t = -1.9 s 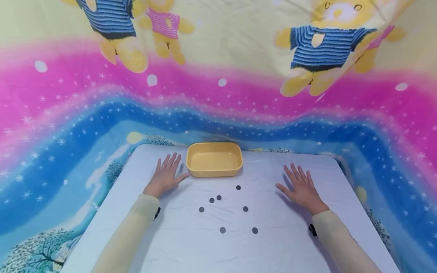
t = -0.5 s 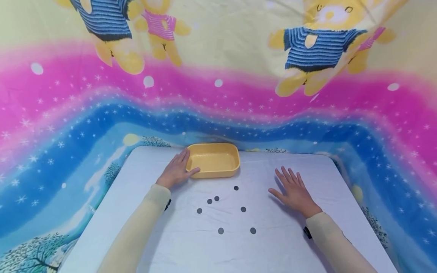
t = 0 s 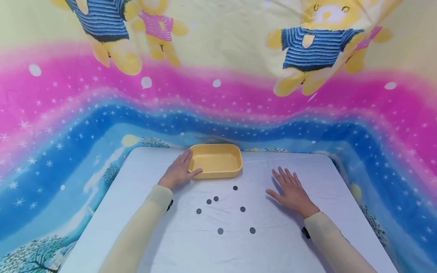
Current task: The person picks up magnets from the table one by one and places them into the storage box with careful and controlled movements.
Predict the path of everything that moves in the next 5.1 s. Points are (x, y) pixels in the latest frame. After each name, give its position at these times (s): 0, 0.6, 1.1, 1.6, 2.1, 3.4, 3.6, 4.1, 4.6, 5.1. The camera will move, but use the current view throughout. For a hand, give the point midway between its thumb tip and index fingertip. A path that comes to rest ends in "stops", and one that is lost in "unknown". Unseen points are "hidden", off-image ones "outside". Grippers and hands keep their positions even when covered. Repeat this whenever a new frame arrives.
yellow plastic storage box: (216, 162) (223, 163) (228, 163) (230, 164) hidden (231, 165) stops
small dark round magnet: (235, 188) (235, 188) (235, 188) (235, 188) (235, 188) (235, 192) (235, 193) (237, 193) (232, 177) (232, 166)
left hand: (198, 161) (206, 161) (210, 162) (212, 162) unknown
right hand: (273, 182) (269, 184) (261, 186) (249, 189) (241, 190) (237, 195) (237, 196) (237, 197) (235, 178) (234, 167)

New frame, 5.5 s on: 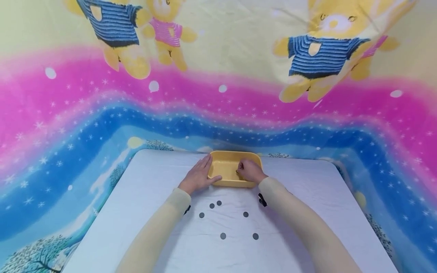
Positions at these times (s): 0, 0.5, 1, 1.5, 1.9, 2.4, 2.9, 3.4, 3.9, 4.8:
right hand: (240, 171) (243, 172) (243, 171) (242, 171) (246, 176) (250, 193) (249, 209) (247, 215) stops

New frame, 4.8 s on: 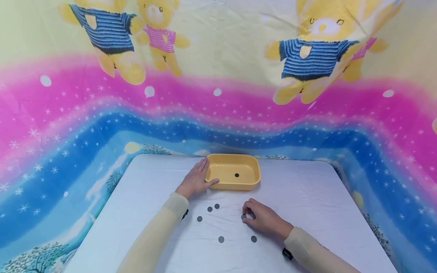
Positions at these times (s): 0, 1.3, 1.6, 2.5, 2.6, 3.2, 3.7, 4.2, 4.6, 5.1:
dark round magnet: (244, 217) (239, 205) (239, 191) (240, 175) (240, 176) stops
right hand: (245, 219) (242, 206) (242, 192) (242, 176) (242, 177) (242, 178) (242, 179) (242, 178) (242, 177) (243, 172)

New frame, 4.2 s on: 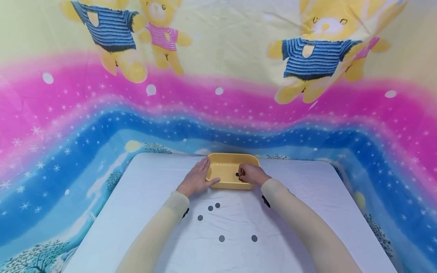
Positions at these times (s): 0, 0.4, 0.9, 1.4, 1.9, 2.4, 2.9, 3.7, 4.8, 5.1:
right hand: (243, 178) (243, 176) (243, 171) (246, 174) (249, 181) (253, 198) (253, 217) (254, 235) (256, 240) (255, 240)

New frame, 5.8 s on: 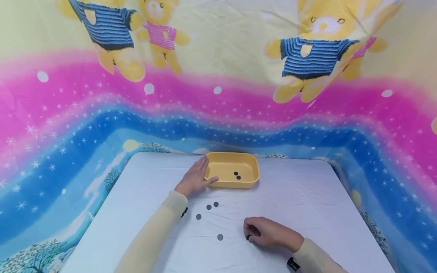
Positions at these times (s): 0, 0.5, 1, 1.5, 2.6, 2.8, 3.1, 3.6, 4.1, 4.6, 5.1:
dark round magnet: (248, 237) (241, 222) (234, 201) (233, 183) (231, 172) (231, 173) (231, 175) (232, 178) stops
right hand: (250, 239) (244, 224) (237, 203) (235, 184) (234, 173) (234, 174) (234, 176) (234, 177) (234, 179) (233, 179) (232, 175)

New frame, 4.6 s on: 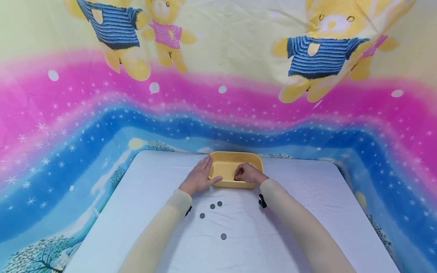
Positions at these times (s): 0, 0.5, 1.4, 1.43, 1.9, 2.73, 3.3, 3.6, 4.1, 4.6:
right hand: (237, 178) (237, 174) (254, 164) stops

